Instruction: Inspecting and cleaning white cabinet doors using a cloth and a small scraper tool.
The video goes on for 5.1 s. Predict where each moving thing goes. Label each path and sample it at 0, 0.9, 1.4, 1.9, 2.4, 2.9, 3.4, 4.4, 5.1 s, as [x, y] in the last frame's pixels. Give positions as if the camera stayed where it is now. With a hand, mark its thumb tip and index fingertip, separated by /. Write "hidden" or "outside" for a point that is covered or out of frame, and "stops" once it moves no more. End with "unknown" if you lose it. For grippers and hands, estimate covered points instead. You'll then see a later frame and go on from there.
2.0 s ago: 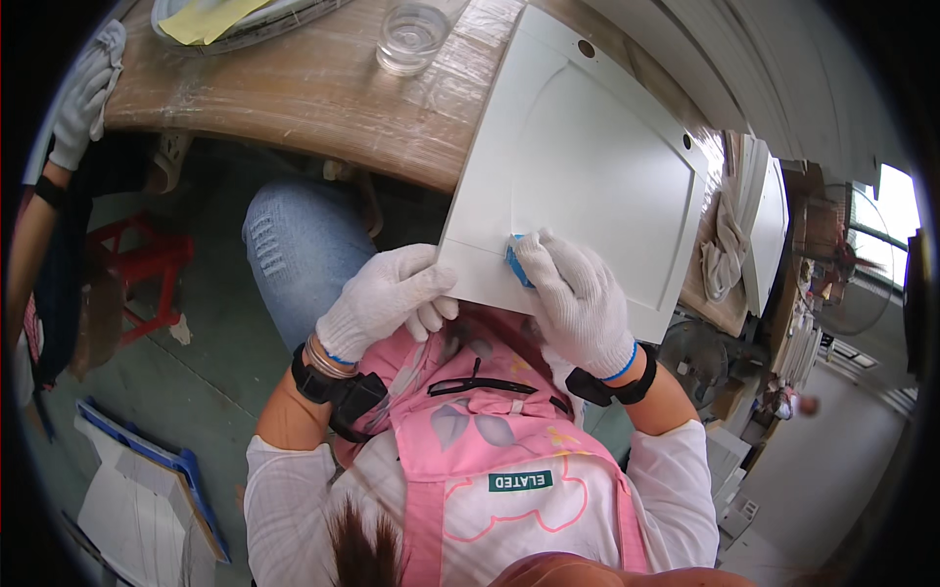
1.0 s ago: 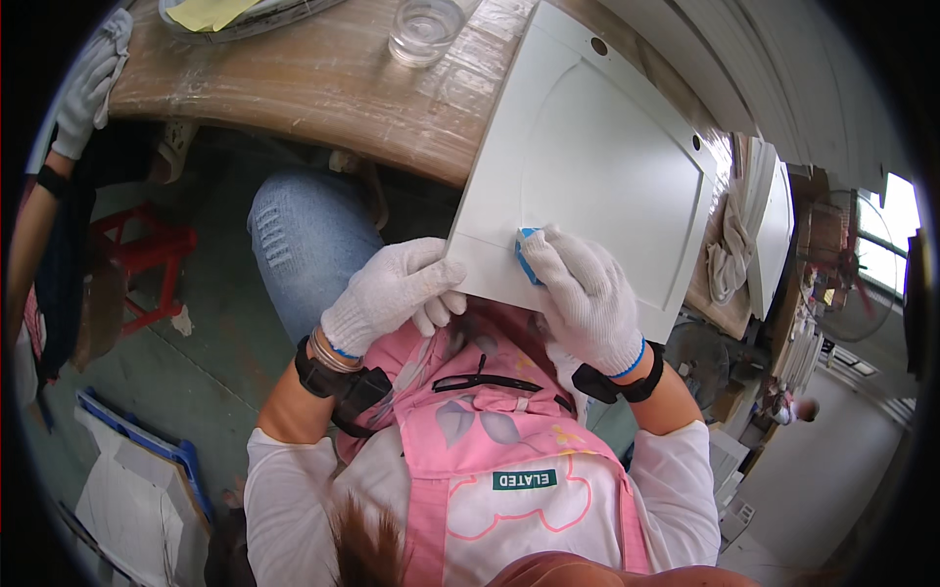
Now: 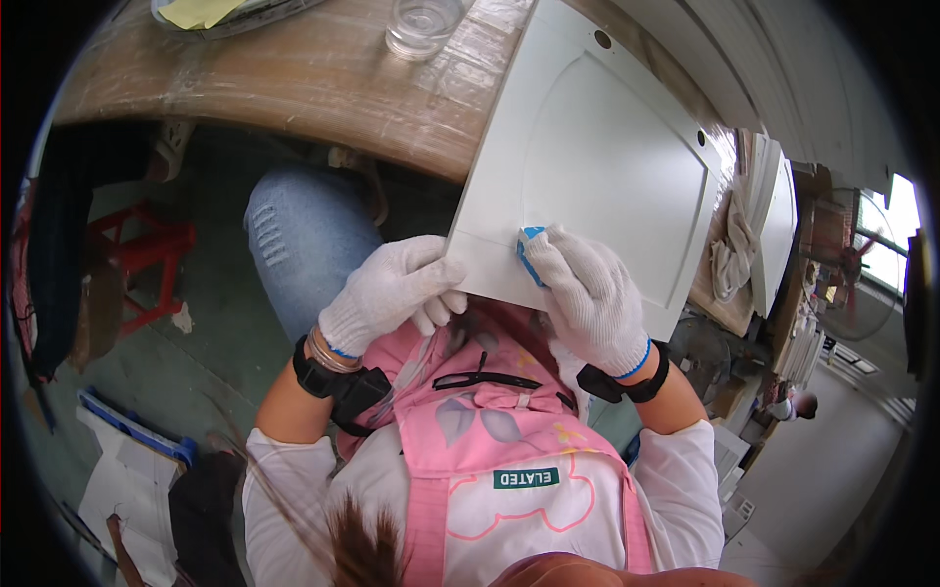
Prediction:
small blue block: [532, 254] [535, 254] [534, 252] [537, 246] [534, 248] [534, 252] [540, 249] [594, 260] [649, 238]
left hand: [461, 262]/[465, 275] [461, 262]/[463, 277] [461, 261]/[463, 277] [460, 262]/[463, 275] [460, 261]/[462, 276] [460, 261]/[463, 274] [459, 263]/[462, 275] [442, 269]/[426, 215] [506, 264]/[495, 195]
right hand: [552, 288]/[537, 246] [557, 282]/[540, 240] [557, 285]/[538, 240] [556, 284]/[536, 240] [557, 284]/[534, 242] [554, 287]/[537, 244] [559, 279]/[541, 235] [620, 244]/[545, 255] [662, 213]/[591, 202]

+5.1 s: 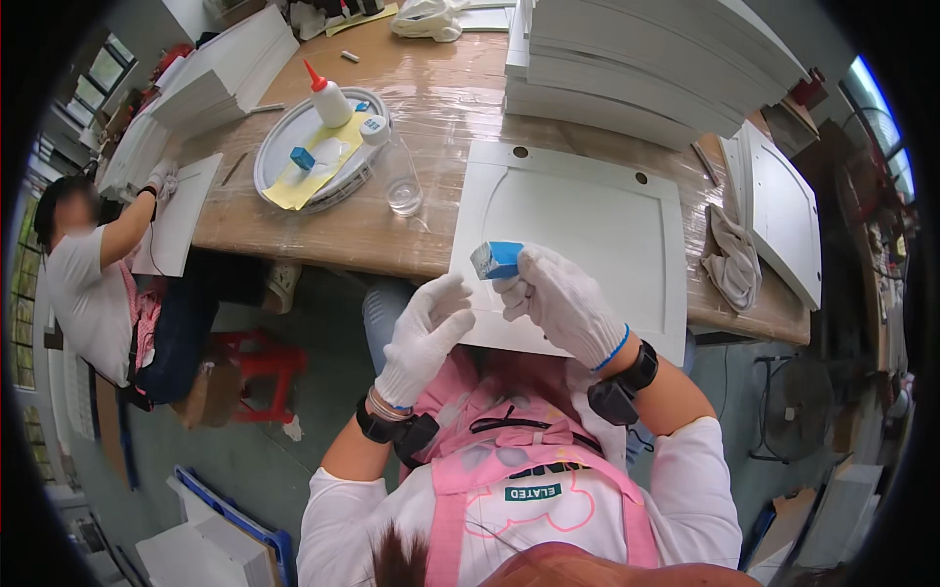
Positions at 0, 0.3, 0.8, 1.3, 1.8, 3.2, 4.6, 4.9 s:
white cabinet door with two round hinge holes: [573, 239] [573, 239] [573, 239] [573, 239] [573, 239] [675, 332] [796, 226] [796, 226]
small blue block: [498, 260] [464, 93] [362, 131] stops
left hand: [466, 315]/[460, 280] [405, 302]/[412, 291] [382, 314]/[399, 297] [385, 311]/[402, 294] [391, 307]/[407, 289] [489, 308]/[512, 306] [447, 280]/[465, 275] [408, 286]/[419, 282]
right hand: [528, 246]/[495, 260] [478, 104]/[476, 106] [377, 141]/[382, 119] [399, 118]/[399, 106] [394, 100]/[395, 80] [747, 396]/[722, 380] [716, 17]/[710, 8] [679, 7]/outside

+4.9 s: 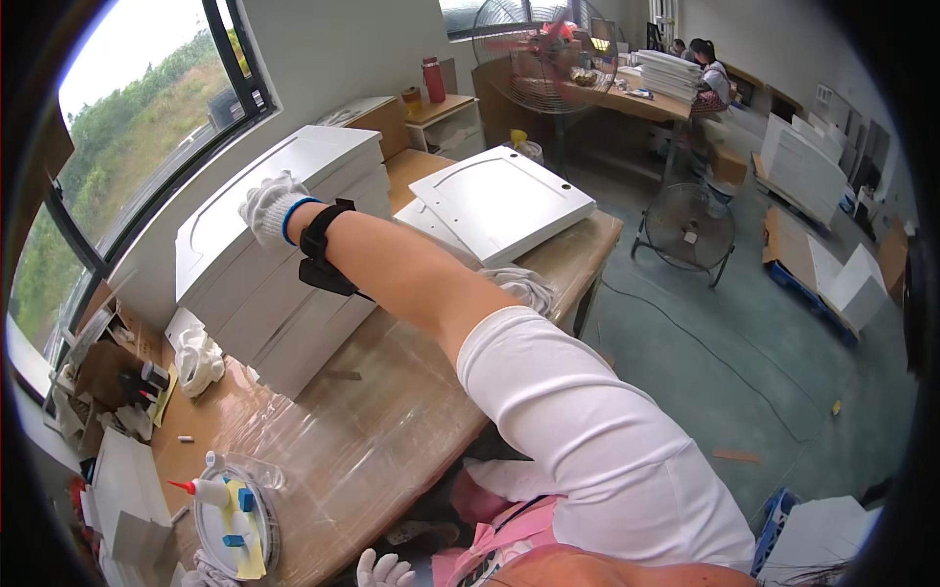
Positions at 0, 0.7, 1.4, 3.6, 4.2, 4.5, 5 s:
white cabinet door with arched panel: [264, 198] [319, 246] [438, 447] [436, 449] [418, 470] [408, 475] [417, 472]
off-white cleaning cloth: [520, 289] [505, 291] [489, 293] [419, 360] [414, 353] stops
thin metal scraper blade: [342, 374] [342, 374] [342, 374] [342, 374] [350, 413] [355, 434] [364, 468]
left hand: [361, 557]/[362, 549] [316, 544]/[341, 504] [425, 570]/[431, 542] [420, 552]/[442, 530] [431, 561]/[449, 534] [430, 564]/[448, 537] [424, 564]/[447, 534]
right hand: [266, 228]/[254, 212] [376, 295]/[327, 279] [497, 361]/[471, 333] [412, 365]/[388, 369] [344, 366]/[342, 357] [333, 361]/[335, 358] [372, 462]/[363, 460]

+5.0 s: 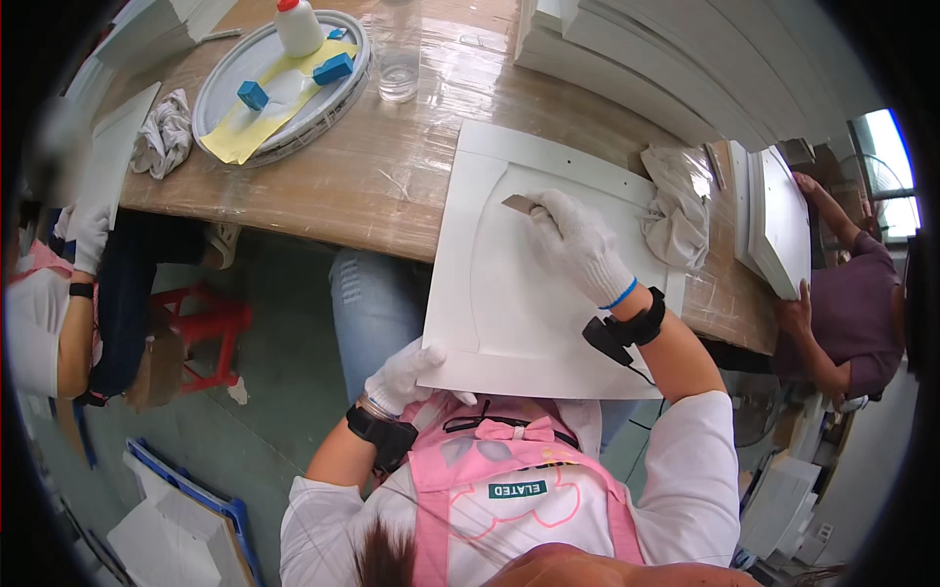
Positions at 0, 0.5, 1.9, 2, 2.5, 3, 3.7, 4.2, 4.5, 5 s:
thin metal scraper blade: [520, 204] [501, 191] [496, 201] [499, 194] [490, 209] [480, 224] [473, 227] [503, 169] [506, 172] [497, 183]
right hand: [540, 213]/[530, 198] [523, 208]/[508, 183] [522, 214]/[508, 193] [521, 210]/[506, 187] [519, 218]/[498, 197] [509, 233]/[488, 214] [505, 238]/[486, 218] [518, 184]/[510, 167] [522, 186]/[514, 169] [517, 193]/[508, 174]

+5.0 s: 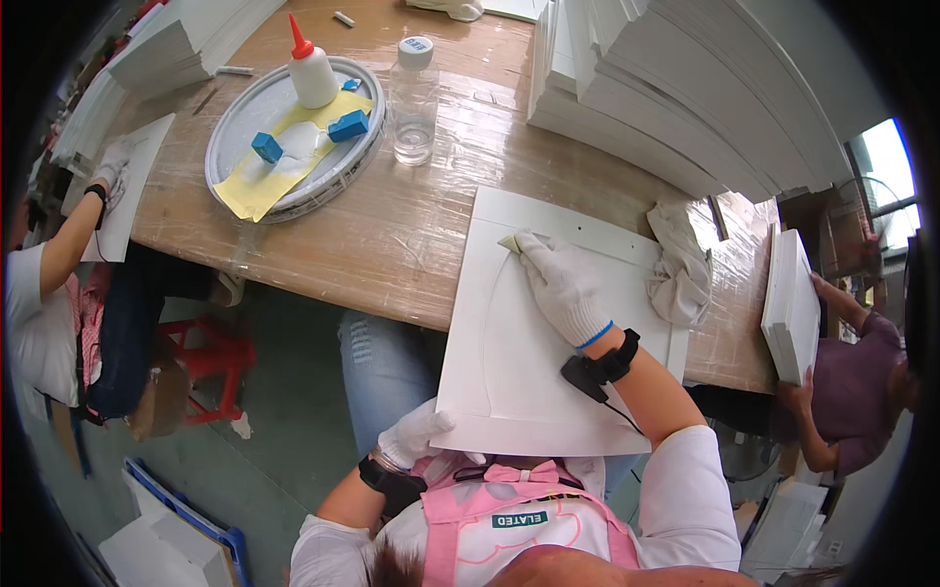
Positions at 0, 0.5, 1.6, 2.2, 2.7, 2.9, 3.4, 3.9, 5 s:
thin metal scraper blade: [510, 244] [501, 264] [505, 364] [495, 395] [495, 394] [496, 398] [494, 397] [495, 397] [492, 316]
left hand: [443, 413]/[485, 403] [441, 409]/[485, 399] [413, 405]/[475, 406] [415, 401]/[474, 405] [420, 398]/[475, 395] [421, 397]/[475, 393] [416, 395]/[473, 382] [411, 391]/[475, 390] [411, 393]/[476, 390]
right hand: [530, 255]/[521, 235] [528, 280]/[509, 256] [527, 384]/[499, 362] [524, 403]/[500, 376] [517, 405]/[500, 379] [525, 409]/[501, 383] [526, 409]/[501, 381] [526, 410]/[500, 384] [525, 337]/[493, 309]

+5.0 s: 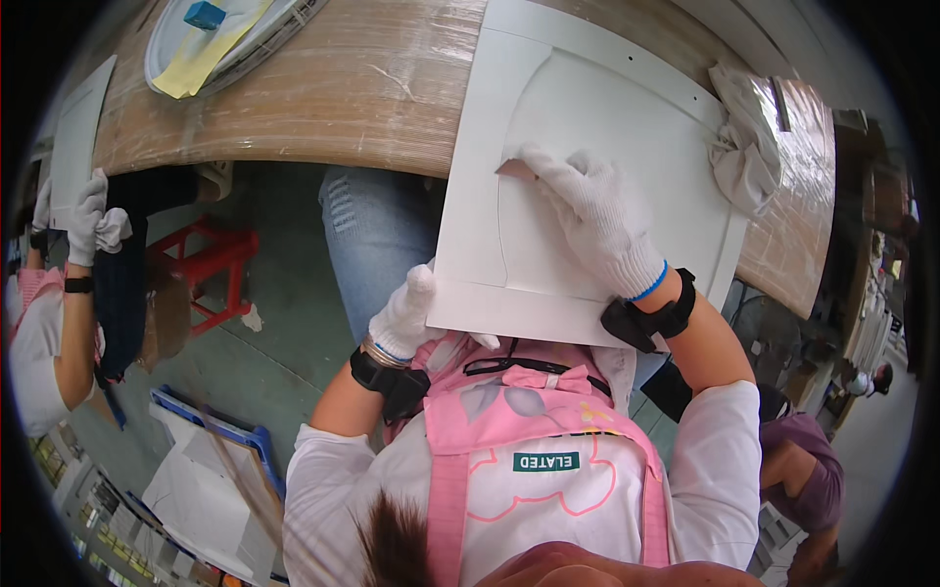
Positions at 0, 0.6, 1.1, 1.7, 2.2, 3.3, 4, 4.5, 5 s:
thin metal scraper blade: [513, 169] [533, 78] [520, 250] [495, 253] [482, 288] [450, 265] hidden hidden hidden
left hand: [407, 271]/[492, 263] [415, 268]/[493, 259] [404, 269]/[491, 265] [401, 243]/[497, 255] [388, 240]/[485, 238] [420, 245]/[470, 240] [452, 260]/[480, 232] [434, 262]/[477, 236] [430, 246]/[478, 233]
right hand: [556, 199]/[514, 159] [563, 100]/[546, 68] [553, 268]/[520, 231] [546, 271]/[504, 226] [526, 309]/[495, 269] [498, 306]/[461, 258] [493, 325]/[442, 297] stops

